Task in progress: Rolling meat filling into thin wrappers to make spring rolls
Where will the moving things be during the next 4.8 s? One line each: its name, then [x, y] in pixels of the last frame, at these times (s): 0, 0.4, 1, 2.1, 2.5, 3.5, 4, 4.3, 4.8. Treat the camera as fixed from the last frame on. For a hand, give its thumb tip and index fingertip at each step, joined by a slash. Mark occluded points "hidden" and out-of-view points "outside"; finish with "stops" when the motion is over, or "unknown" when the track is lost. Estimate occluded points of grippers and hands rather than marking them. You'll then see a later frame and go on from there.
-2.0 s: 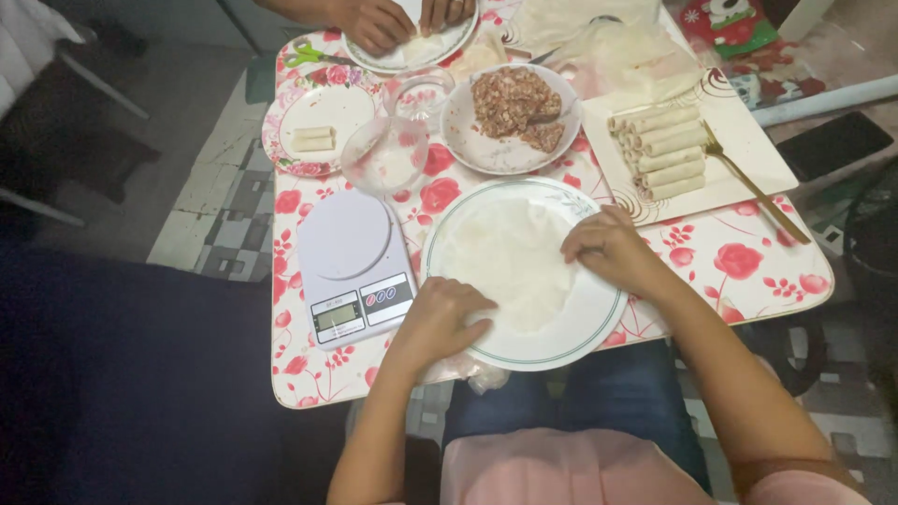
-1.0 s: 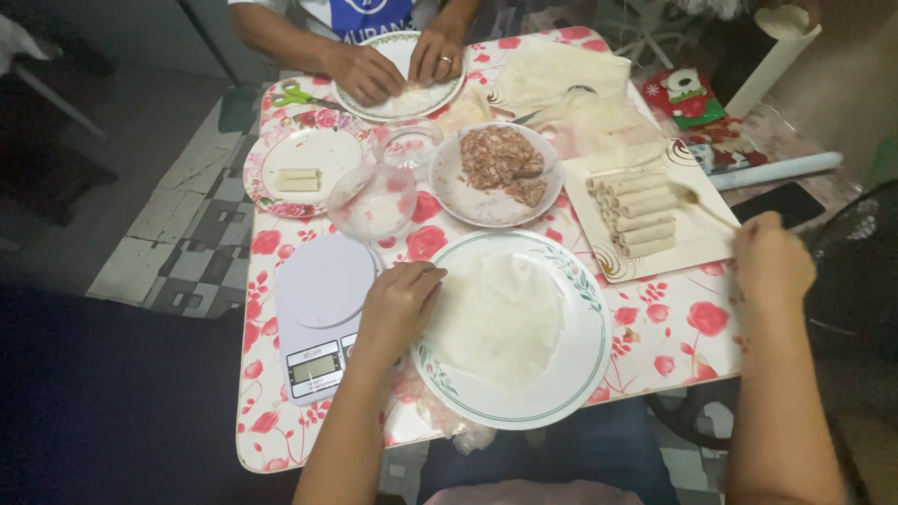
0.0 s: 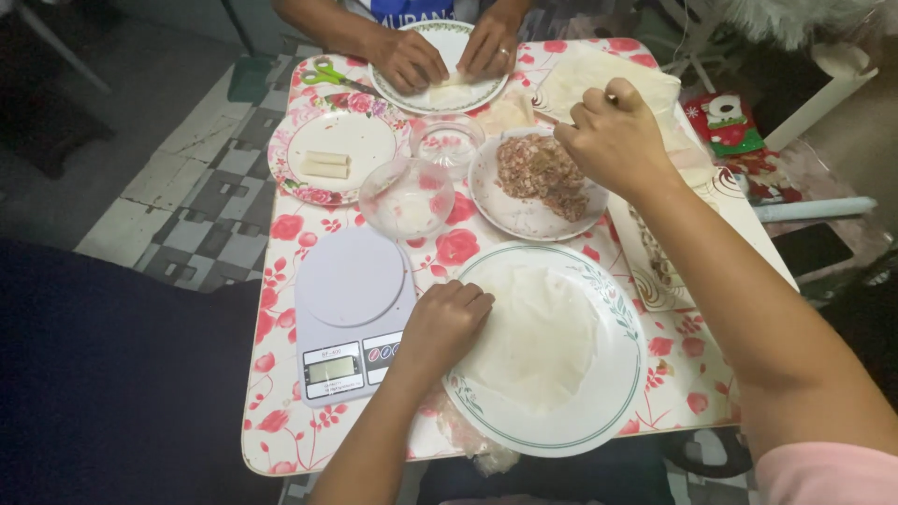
gold fork: [581, 137] [537, 144] [579, 127] [609, 160] [606, 167] [574, 167] [625, 159] [612, 174] [606, 184]
right hand: [588, 124]/[580, 138] [540, 152]/[542, 152] [561, 136]/[575, 131] [578, 173]/[596, 166] [580, 170]/[600, 171] [546, 178]/[558, 176] [615, 170]/[618, 153] [605, 183]/[606, 166] [598, 189]/[621, 184]

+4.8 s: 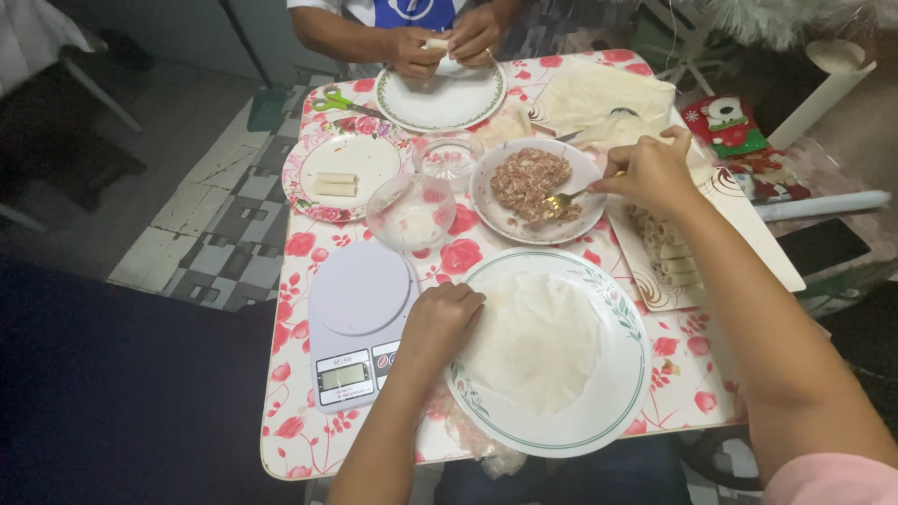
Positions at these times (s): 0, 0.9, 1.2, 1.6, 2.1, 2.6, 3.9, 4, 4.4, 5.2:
gold fork: [596, 185] [603, 344] [610, 350] [623, 350] [774, 263] [762, 284] stops
portion of minced meat filling: [556, 212] [540, 341] [538, 343] [534, 346] [530, 349] [525, 355] [534, 365] [533, 364] [533, 359] [539, 355]
left hand: [475, 307]/[478, 304] [546, 345]/[542, 325] [549, 349]/[548, 341] [547, 345]/[548, 342] [539, 327]/[542, 314] [526, 372]/[519, 354] [528, 370]/[530, 365] [527, 368]/[529, 366] [526, 376]/[521, 352] [536, 363]/[535, 359]
right hand: [590, 191]/[612, 185] [616, 345]/[611, 341] [620, 358]/[612, 350] [635, 351]/[626, 350] [781, 269]/[773, 255] [562, 351]/[550, 334] [542, 368]/[540, 363] [544, 366]/[542, 363] [543, 366]/[530, 348] [555, 360]/[550, 354]

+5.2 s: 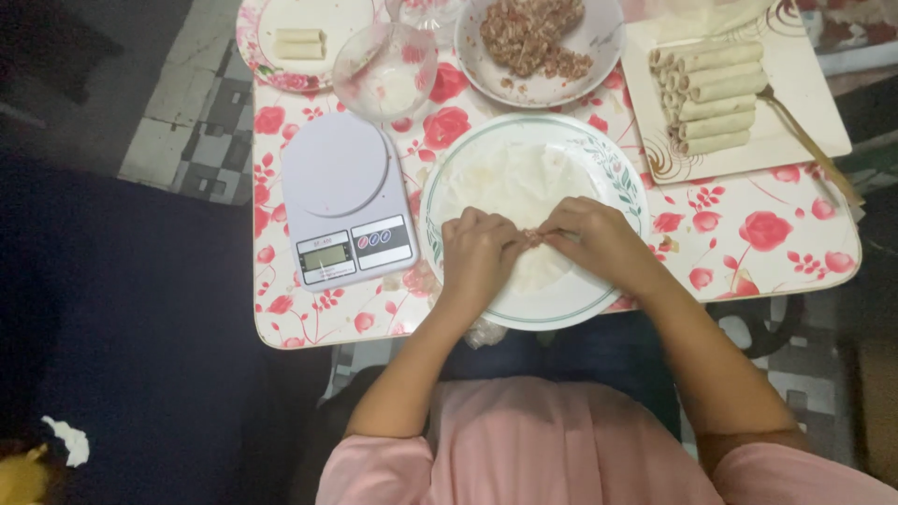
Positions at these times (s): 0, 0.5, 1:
right hand: [546, 242]/[541, 236] [534, 244]/[526, 231] [535, 248]/[519, 219]

